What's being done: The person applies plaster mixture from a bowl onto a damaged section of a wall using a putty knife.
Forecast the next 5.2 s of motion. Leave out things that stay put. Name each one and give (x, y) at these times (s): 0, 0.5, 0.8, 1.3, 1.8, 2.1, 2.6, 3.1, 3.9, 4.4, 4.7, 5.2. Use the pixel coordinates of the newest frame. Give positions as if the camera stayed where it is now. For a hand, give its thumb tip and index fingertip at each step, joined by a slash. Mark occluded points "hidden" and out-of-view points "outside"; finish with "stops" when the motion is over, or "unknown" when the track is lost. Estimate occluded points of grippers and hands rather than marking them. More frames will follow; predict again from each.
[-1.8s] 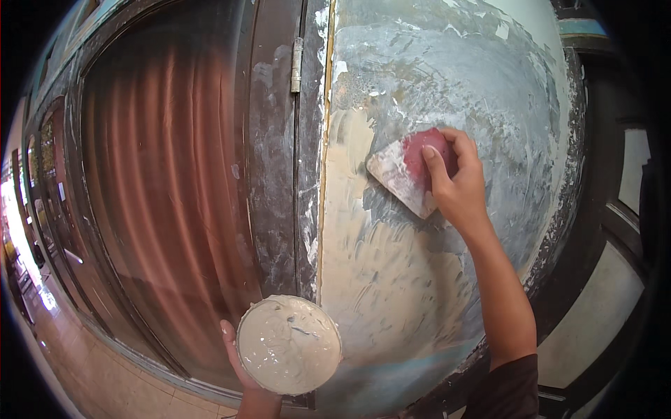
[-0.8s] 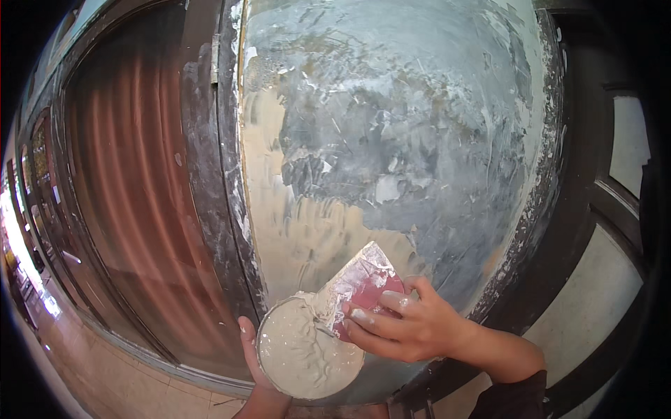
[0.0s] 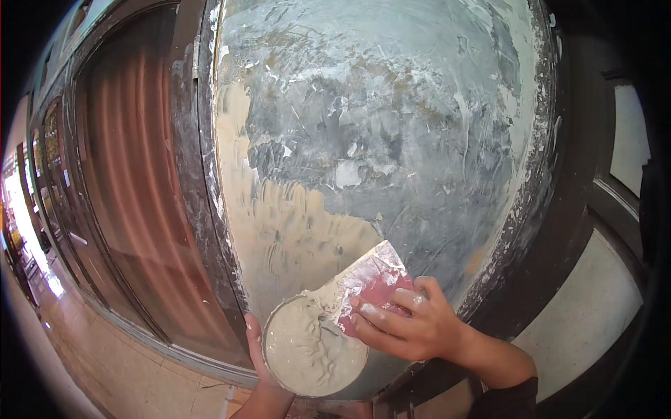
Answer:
round bowl of plaster: (315, 345) (317, 349) (319, 353) (311, 353) (249, 328) (223, 323) (211, 317) (207, 314) (208, 313) (211, 311) (210, 310) (212, 315)
red plastic putty knife: (366, 287) (364, 294) (363, 300) (344, 290) (298, 161) (288, 146) (294, 142) (299, 129) (298, 133) (221, 239) (235, 263) (238, 269)
left hand: (240, 313)/(300, 297) (244, 318)/(306, 301) (245, 323)/(307, 306) (239, 320)/(296, 308) (185, 306)/(224, 286) (168, 303)/(201, 284) (162, 298)/(191, 281) (159, 295)/(185, 278) (161, 294)/(186, 277) (162, 286)/(194, 269) (164, 280)/(195, 268) (165, 284)/(197, 273)
right hand: (370, 329)/(358, 322) (371, 336)/(357, 332) (371, 339)/(354, 336) (354, 324)/(339, 320) (308, 147)/(312, 122) (292, 132)/(298, 113) (297, 125)/(303, 106) (301, 114)/(309, 96) (300, 114)/(309, 98) (240, 259)/(225, 254) (243, 308)/(225, 294) (244, 313)/(227, 299)

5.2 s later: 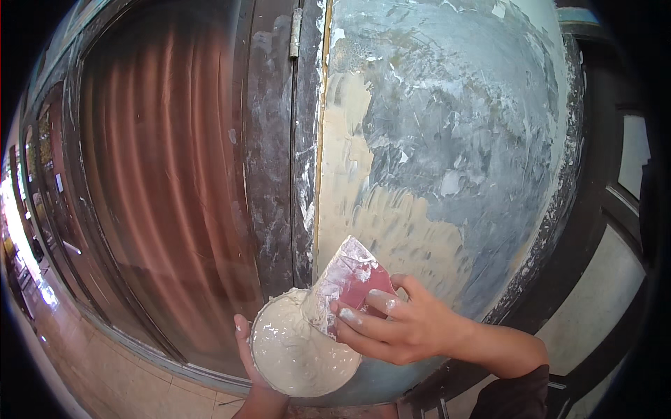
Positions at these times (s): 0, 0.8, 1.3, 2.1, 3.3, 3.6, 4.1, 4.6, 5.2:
round bowl of plaster: (305, 344) (312, 340) (304, 338) (281, 341) (275, 339) (283, 341) (314, 350) (332, 363) (372, 387)
red plastic putty knife: (349, 286) (375, 267) (417, 106) (403, 118) (418, 98) (410, 141) (390, 294) (411, 313) (421, 358)
left hand: (231, 315)/(279, 297) (240, 312)/(295, 291) (236, 313)/(286, 291) (218, 320)/(255, 300) (209, 320)/(243, 297) (220, 320)/(258, 298) (257, 324)/(311, 309) (273, 344)/(321, 325) (321, 371)/(364, 355)
right hand: (361, 334)/(343, 323) (394, 277)/(391, 266) (421, 79)/(432, 75) (402, 92)/(416, 86) (418, 76)/(430, 75) (416, 113)/(417, 112) (380, 276)/(392, 270) (422, 306)/(422, 296) (430, 381)/(423, 376)

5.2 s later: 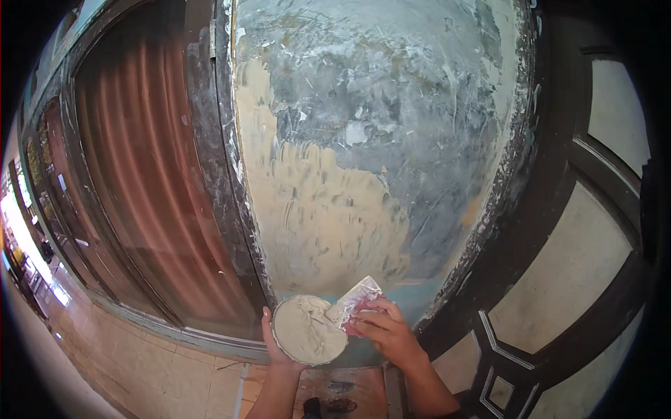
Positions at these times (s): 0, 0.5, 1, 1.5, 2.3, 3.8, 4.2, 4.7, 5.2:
round bowl of plaster: (310, 330) (327, 340) (330, 340) (315, 329) (280, 298) (254, 306) stops
red plastic putty knife: (354, 305) (369, 314) (365, 316) (371, 304) (327, 277) (318, 123) (319, 115) (314, 120) (309, 123)
left hand: (262, 308)/(304, 298) (279, 317)/(319, 307) (282, 319)/(322, 309) (260, 315)/(304, 295) (233, 285)/(270, 265) (212, 301)/(236, 279) stops
right hand: (366, 332)/(354, 323) (379, 340)/(367, 331) (375, 339)/(364, 333) (384, 319)/(376, 311) (339, 292)/(331, 284) (318, 113)/(328, 98) (316, 106)/(329, 91) (314, 106)/(327, 92) (307, 113)/(320, 96)

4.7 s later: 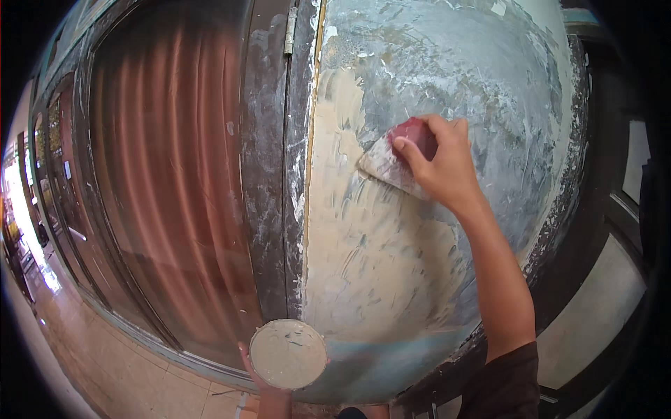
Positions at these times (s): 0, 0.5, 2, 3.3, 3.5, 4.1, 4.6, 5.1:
round bowl of plaster: (287, 354) (286, 355) (282, 359) (282, 345) (279, 337) (297, 341) (299, 340) (304, 335)
red plastic putty knife: (398, 157) (392, 160) (399, 151) (416, 135) (369, 225) (357, 281) (357, 287) (364, 285)
left hand: (240, 344)/(267, 325) (238, 344)/(267, 324) (235, 352)/(269, 328) (227, 327)/(268, 305) (215, 316)/(258, 291) (219, 309)/(270, 289) (224, 308)/(280, 290) (235, 306)/(290, 288)
right hand: (402, 141)/(414, 127) (393, 147)/(407, 131) (400, 142)/(413, 127) (430, 126)/(439, 117) (398, 238)/(392, 224) (375, 326)/(357, 320) (371, 329)/(357, 321) (391, 299)/(375, 291)

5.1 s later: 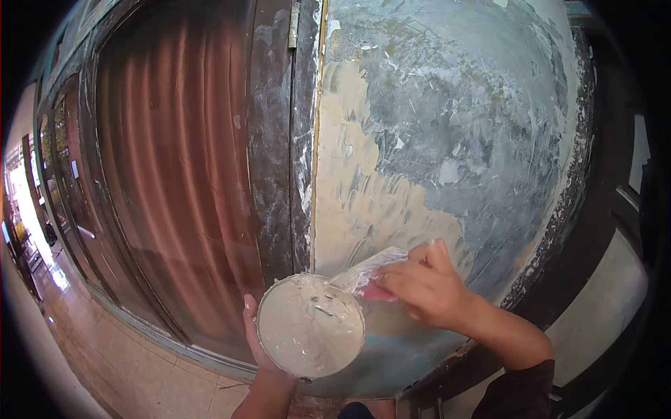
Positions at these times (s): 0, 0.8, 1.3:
red plastic putty knife: (369, 275) (418, 163) (419, 149)
left hand: (241, 298)/(297, 280) (236, 297)/(284, 278) (238, 297)/(281, 278)
right hand: (396, 290)/(380, 282) (423, 149)/(430, 134) (424, 138)/(433, 122)

